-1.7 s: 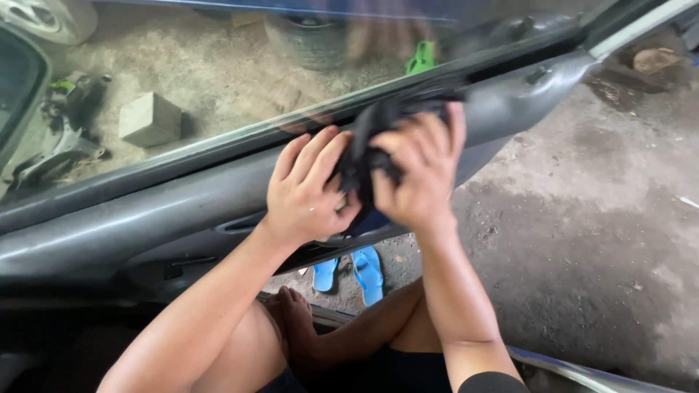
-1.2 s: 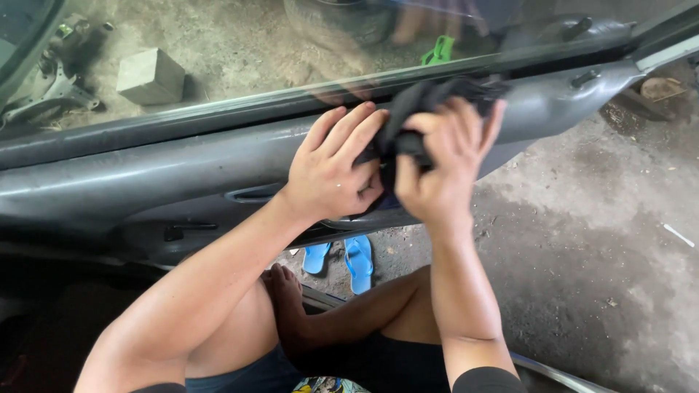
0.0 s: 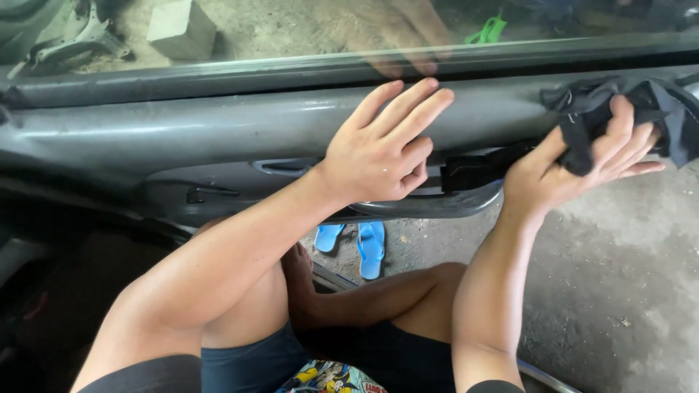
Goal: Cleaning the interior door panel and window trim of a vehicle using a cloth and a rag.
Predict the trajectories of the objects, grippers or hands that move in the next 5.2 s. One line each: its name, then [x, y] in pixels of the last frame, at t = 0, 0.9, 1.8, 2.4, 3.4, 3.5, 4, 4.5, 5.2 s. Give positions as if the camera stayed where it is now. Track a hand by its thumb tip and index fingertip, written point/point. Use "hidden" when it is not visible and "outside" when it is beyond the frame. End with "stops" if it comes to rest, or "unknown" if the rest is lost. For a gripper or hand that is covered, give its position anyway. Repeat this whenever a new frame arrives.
black cloth: [617, 115] [498, 104] [512, 95] [464, 97] [498, 120] [496, 122] [504, 110] [483, 125] [468, 132]
beige rag: hidden hidden hidden hidden [428, 201] [433, 200] [502, 169] [550, 183] [452, 201]
left hand: [419, 147]/[410, 152] [418, 154]/[412, 150] [414, 156]/[409, 151] [421, 188]/[402, 187] [466, 145]/[444, 155] [467, 144]/[445, 155] [478, 155]/[504, 107] [484, 147]/[513, 100] [487, 141]/[513, 98]
right hand: [561, 123]/[603, 100] [453, 128]/[463, 102] [474, 98]/[482, 94] [433, 100]/[450, 96] [405, 195]/[449, 165] [420, 187]/[440, 164] [517, 178]/[511, 154] [574, 190]/[556, 140] [429, 230]/[452, 201]

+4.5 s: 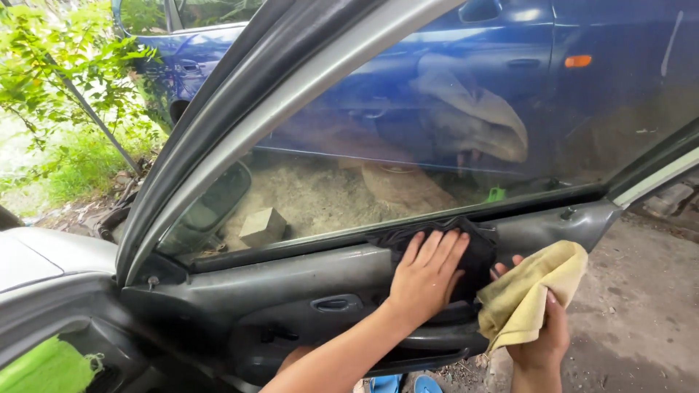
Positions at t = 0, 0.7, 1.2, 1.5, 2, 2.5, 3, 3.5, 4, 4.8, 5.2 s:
black cloth: [453, 253] [443, 258] [398, 268] [408, 264] [391, 263] [336, 276] [393, 264] [375, 274] [365, 272] [372, 271] [346, 279]
beige rag: [530, 293] [474, 326] [417, 331] [418, 325] [447, 345] [431, 323] [443, 339] [442, 339] [441, 332] [441, 340] [432, 325]
left hand: [461, 268]/[464, 237] [457, 262]/[462, 235] [399, 265]/[405, 244] [399, 267]/[418, 249] [387, 260]/[398, 245] [335, 272]/[342, 256] [387, 266]/[402, 247] [379, 271]/[389, 259] [363, 265]/[366, 255] [377, 264]/[382, 255] [348, 272]/[359, 263]
right hand: [544, 294]/[523, 261] [458, 353]/[477, 327] [412, 342]/[433, 328] [405, 335]/[430, 327] [423, 335]/[429, 319] [413, 328]/[430, 322] [413, 330]/[423, 319] [415, 333]/[418, 325] [419, 319]/[421, 315] [417, 323]/[419, 307] [412, 325]/[421, 319]

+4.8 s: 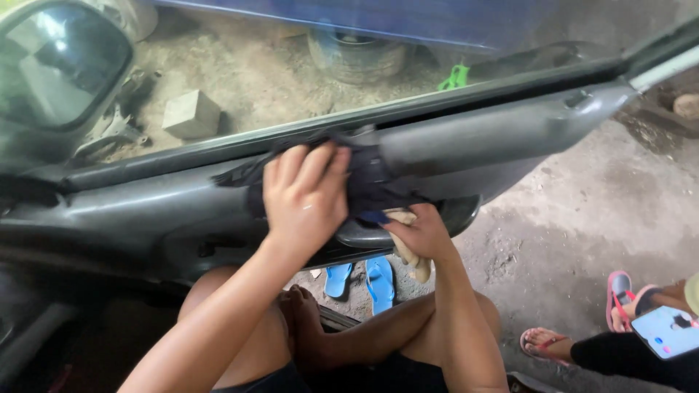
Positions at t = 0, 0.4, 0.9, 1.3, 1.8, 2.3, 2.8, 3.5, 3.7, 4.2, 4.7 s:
black cloth: [333, 177] [299, 188] [331, 177] [258, 202] [266, 197] [347, 174] [314, 179] [232, 204] [260, 201] [127, 224] [117, 223]
beige rag: [406, 238] [398, 225] [402, 232] [395, 220] [394, 220] [406, 239] [403, 236] [404, 215] [407, 210] [412, 202] [413, 200]
left hand: [340, 168]/[346, 154] [301, 178]/[316, 166] [332, 166]/[345, 153] [250, 189]/[257, 179] [272, 180]/[279, 175] [343, 157]/[347, 151] [312, 163]/[315, 160] [219, 174]/[220, 171] [244, 180]/[249, 170] [111, 199]/[108, 189] [93, 197]/[87, 188]
right hand: [381, 223]/[384, 206] [376, 227]/[386, 220] [380, 225]/[389, 212] [375, 222]/[381, 212] [372, 223]/[384, 220] [382, 225]/[399, 225] [375, 226]/[386, 218] [389, 221]/[394, 210] [393, 215]/[408, 212] [398, 212]/[407, 200] [399, 215]/[407, 202]

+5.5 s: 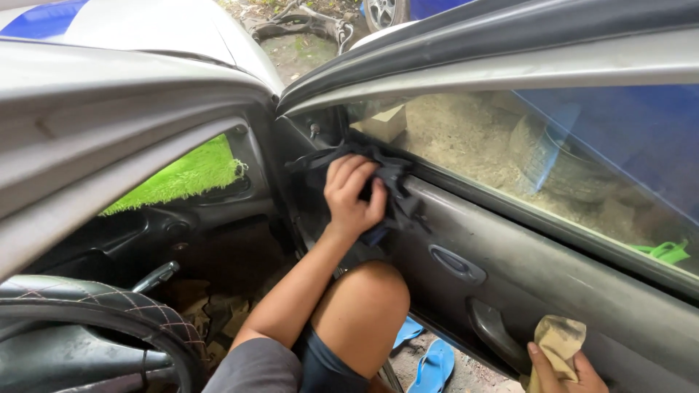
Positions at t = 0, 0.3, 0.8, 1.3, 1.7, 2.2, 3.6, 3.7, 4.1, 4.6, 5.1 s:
black cloth: [369, 186] [413, 215] [389, 204] [357, 193] [334, 174] [321, 157] [319, 166] [316, 165] [309, 148] [305, 147] [335, 208]
beige rag: [557, 347] [559, 346] [554, 348] [465, 259] [385, 174] [363, 164] [388, 187] stops
left hand: [377, 178]/[378, 168] [416, 203]/[421, 193] [399, 189]/[403, 182] [370, 177]/[372, 167] [359, 163]/[360, 154] [354, 164]/[358, 162] [321, 171]/[316, 164] [315, 164]/[301, 150] [307, 148]/[286, 130] [293, 137]/[267, 118] [360, 220]/[335, 199]
right hand: [531, 343]/[548, 336] [534, 344]/[547, 340] [533, 342]/[547, 349] [447, 268]/[477, 277] [372, 186]/[398, 172] [351, 179]/[382, 166] [373, 199]/[401, 181] stops

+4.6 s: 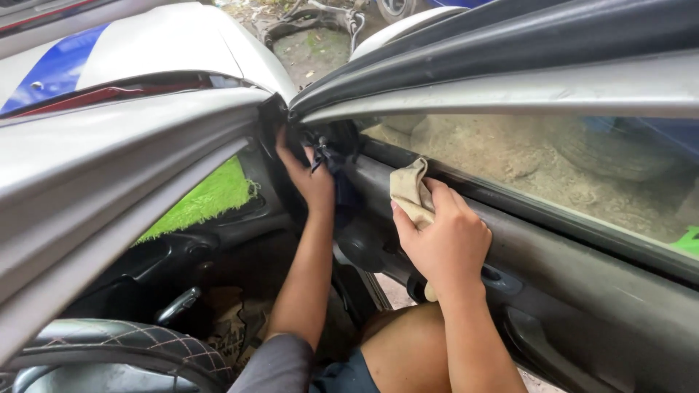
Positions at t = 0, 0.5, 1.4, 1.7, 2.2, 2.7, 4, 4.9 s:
black cloth: [322, 155] [358, 212] [332, 206] [344, 215] [342, 216] [338, 224] [333, 225] [345, 220]
left hand: [309, 145]/[282, 129] [385, 222]/[358, 202] [345, 202]/[324, 180] [355, 207]/[331, 190] [353, 201]/[334, 203] [329, 194]/[326, 206] [328, 205]/[325, 196] [331, 190]/[328, 185]

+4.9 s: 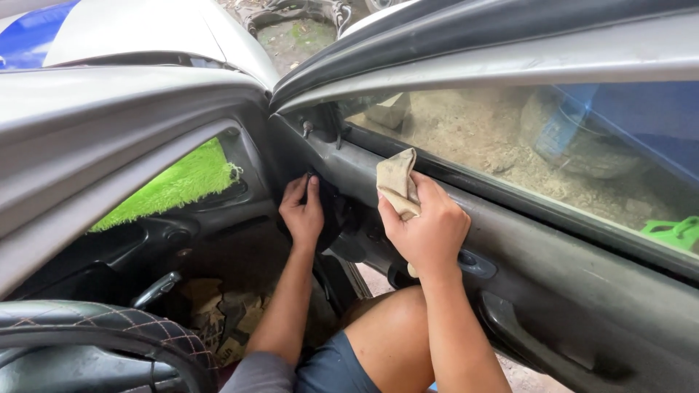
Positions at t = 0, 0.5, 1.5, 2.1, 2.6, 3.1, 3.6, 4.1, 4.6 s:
black cloth: [328, 207] [327, 211] [322, 216] [337, 207] [321, 205] [323, 217] [340, 218] [315, 195] [311, 139]
left hand: [313, 178]/[311, 173] [316, 182]/[304, 172] [310, 180]/[311, 171] [308, 162]/[317, 161] [314, 180]/[313, 171] [314, 172]/[311, 166] [313, 171]/[311, 168] [307, 177]/[293, 168] [311, 143]/[296, 140]

